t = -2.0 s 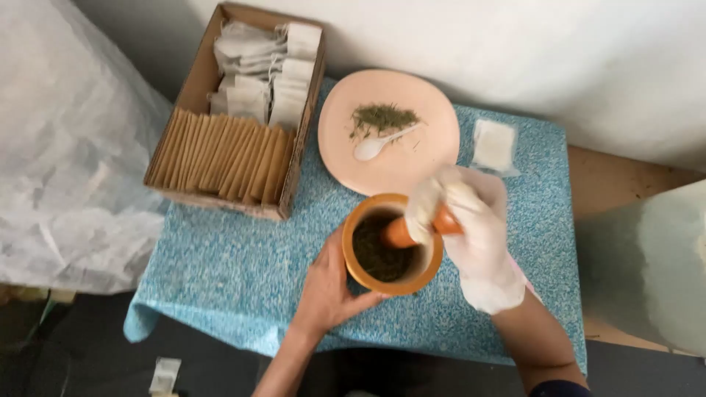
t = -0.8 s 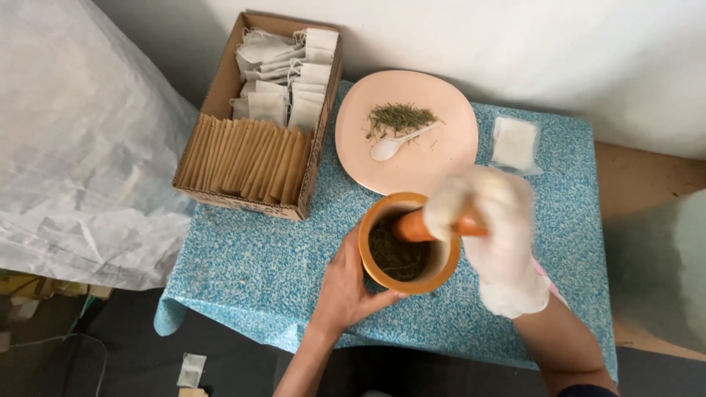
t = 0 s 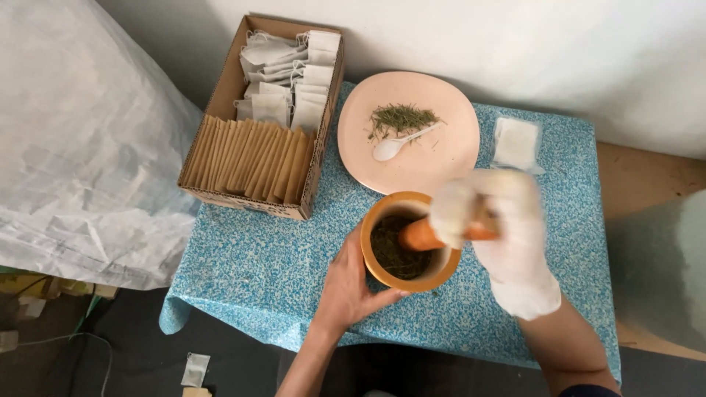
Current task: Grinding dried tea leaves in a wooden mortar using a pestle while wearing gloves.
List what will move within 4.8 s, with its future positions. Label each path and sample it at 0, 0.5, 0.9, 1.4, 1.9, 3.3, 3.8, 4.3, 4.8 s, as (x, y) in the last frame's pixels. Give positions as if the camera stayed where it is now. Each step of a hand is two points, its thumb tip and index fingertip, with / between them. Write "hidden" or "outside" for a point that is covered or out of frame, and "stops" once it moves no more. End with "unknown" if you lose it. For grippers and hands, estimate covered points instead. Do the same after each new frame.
wooden pestle: (446, 230) (445, 232) (440, 229) (442, 227) (425, 242) (440, 239) (434, 241) (424, 231) (433, 235)
left hand: (408, 287)/(374, 217) (409, 286)/(375, 216) (408, 287)/(373, 217) (409, 286)/(372, 217) (406, 286)/(370, 216) (410, 290)/(338, 214) (411, 290)/(341, 214) (406, 288)/(344, 215) (407, 290)/(346, 218)
right hand: (475, 180)/(466, 240) (475, 182)/(453, 232) (478, 178)/(450, 226) (480, 168)/(453, 229) (450, 201)/(437, 271) (509, 199)/(455, 256) (476, 219)/(455, 261) (447, 191)/(438, 247) (454, 193)/(445, 249)

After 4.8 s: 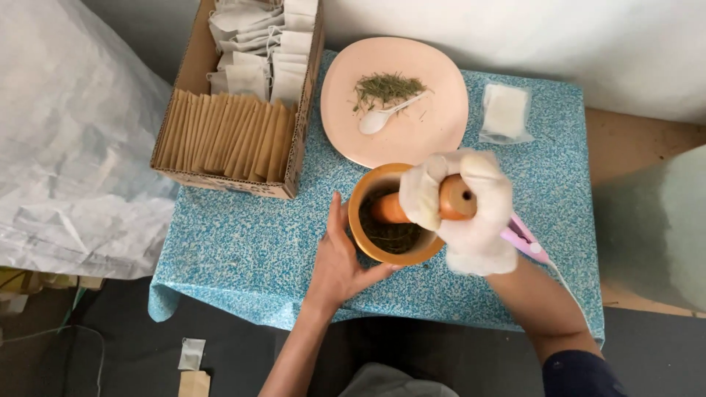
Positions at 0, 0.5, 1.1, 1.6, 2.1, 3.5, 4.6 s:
wooden pestle: (422, 204) (424, 203) (426, 200) (414, 217) (430, 201) (408, 199) (439, 203)
wooden mortar: (398, 214) (394, 214) (397, 215) (393, 210) (391, 195) stops
left hand: (398, 264)/(333, 194) (398, 265)/(328, 191) (403, 267)/(333, 192) (400, 259)/(341, 188) (382, 244)/(334, 191) (392, 246)/(341, 190) (389, 241)/(343, 184)
right hand: (443, 159)/(435, 218) (432, 149)/(429, 197) (449, 150)/(431, 201) (452, 170)/(422, 245) (487, 152)/(435, 220) (424, 187)/(412, 176) (440, 233)/(475, 227)

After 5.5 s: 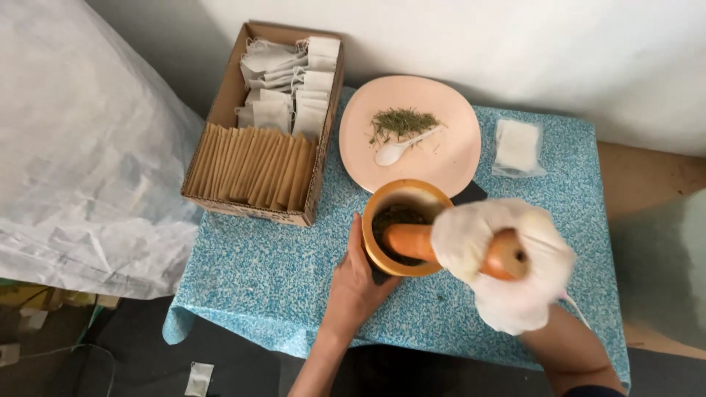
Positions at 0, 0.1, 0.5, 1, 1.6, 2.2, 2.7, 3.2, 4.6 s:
wooden pestle: (452, 246) (445, 244) (465, 238) (464, 234) (420, 226) (457, 223) (458, 268) (435, 242) (460, 235)
right hand: (461, 258)/(467, 257) (491, 248)/(453, 238) (529, 208)/(503, 250) (537, 211)/(504, 255) (467, 201)/(426, 248) (491, 226)/(467, 265) (548, 331)/(469, 334) (486, 228)/(438, 263) (499, 228)/(466, 263)

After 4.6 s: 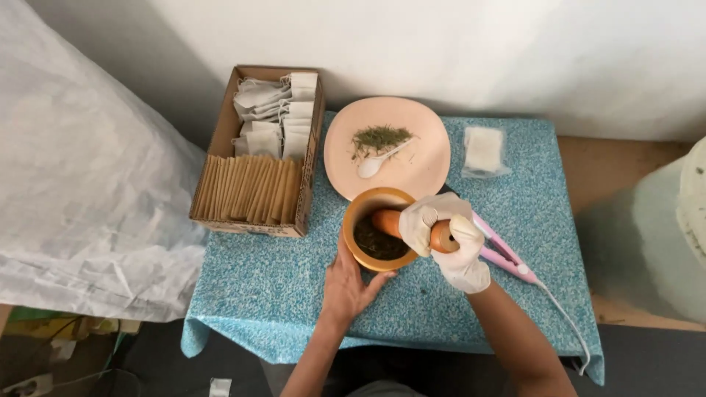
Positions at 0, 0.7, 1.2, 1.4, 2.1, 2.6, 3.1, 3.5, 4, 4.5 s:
wooden pestle: (415, 228) (410, 225) (408, 232) (409, 229) (393, 227) (392, 216) (391, 216) (393, 216) (391, 224) (403, 227)
wooden mortar: (383, 228) (380, 223) (380, 227) (382, 225) (372, 248) (374, 229) (374, 222) (381, 224) (387, 232) (386, 237)
left hand: (394, 270)/(344, 223) (395, 272)/(346, 221) (393, 272)/(346, 223) (398, 269)/(347, 221) (400, 277)/(342, 193) (392, 275)/(356, 197) (391, 265)/(356, 199) (384, 272)/(362, 210) (361, 264)/(361, 221) (336, 190)/(376, 194)
right hand: (441, 219)/(424, 251) (446, 221)/(419, 252) (444, 229)/(417, 261) (456, 225)/(419, 261) (398, 207)/(385, 235) (429, 185)/(405, 221) (400, 191)/(404, 239) (384, 191)/(394, 236) (389, 193)/(395, 248) (412, 198)/(416, 245)

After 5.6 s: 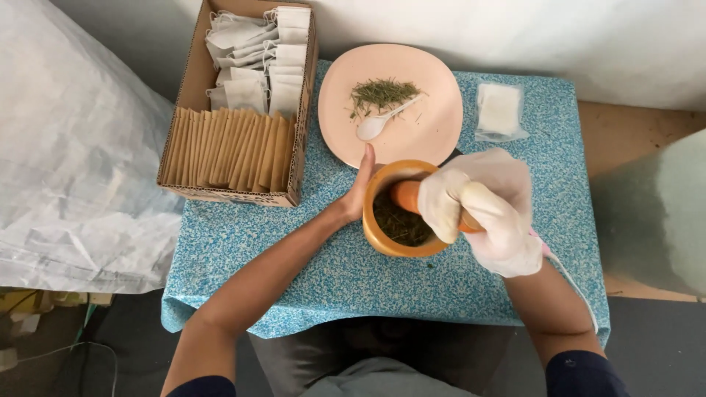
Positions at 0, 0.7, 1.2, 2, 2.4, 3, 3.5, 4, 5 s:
wooden pestle: (438, 205) (448, 199) (448, 205) (446, 203) (436, 203) (424, 201) (419, 204) (425, 207) (448, 199)
left hand: (371, 141)/(432, 168) (372, 143)/(428, 165) (369, 141)/(430, 166) (365, 135)/(426, 149) (363, 135)/(423, 158) (369, 140)/(418, 155) (364, 145)/(407, 161) (379, 140)/(429, 155) (364, 140)/(417, 157)
right hand: (444, 180)/(445, 247) (452, 163)/(452, 232) (440, 196)/(445, 253) (447, 197)/(449, 261) (410, 183)/(427, 239) (398, 209)/(418, 257) (399, 218)/(418, 262) (411, 230)/(425, 262) (431, 206)/(443, 262)

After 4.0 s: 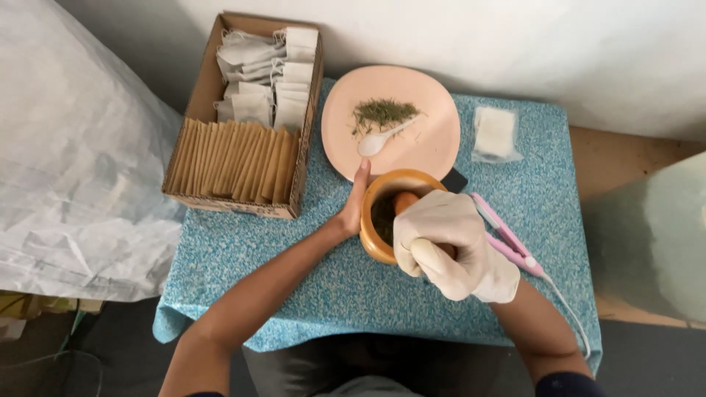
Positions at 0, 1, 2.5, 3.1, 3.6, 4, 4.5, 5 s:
wooden pestle: (424, 226) (446, 219) (434, 226) (440, 211) (440, 215) (434, 219) (436, 220) (443, 221)
left hand: (379, 158)/(427, 175) (365, 157)/(415, 176) (364, 165)/(407, 185) (367, 158)/(422, 183) (367, 157)/(421, 180) stops
right hand: (411, 247)/(422, 279) (429, 226)/(440, 279) (406, 235)/(427, 285) (439, 175)/(436, 230) (439, 179)/(438, 234) (433, 187)/(433, 240) (424, 185)/(429, 243) (448, 191)/(442, 248)

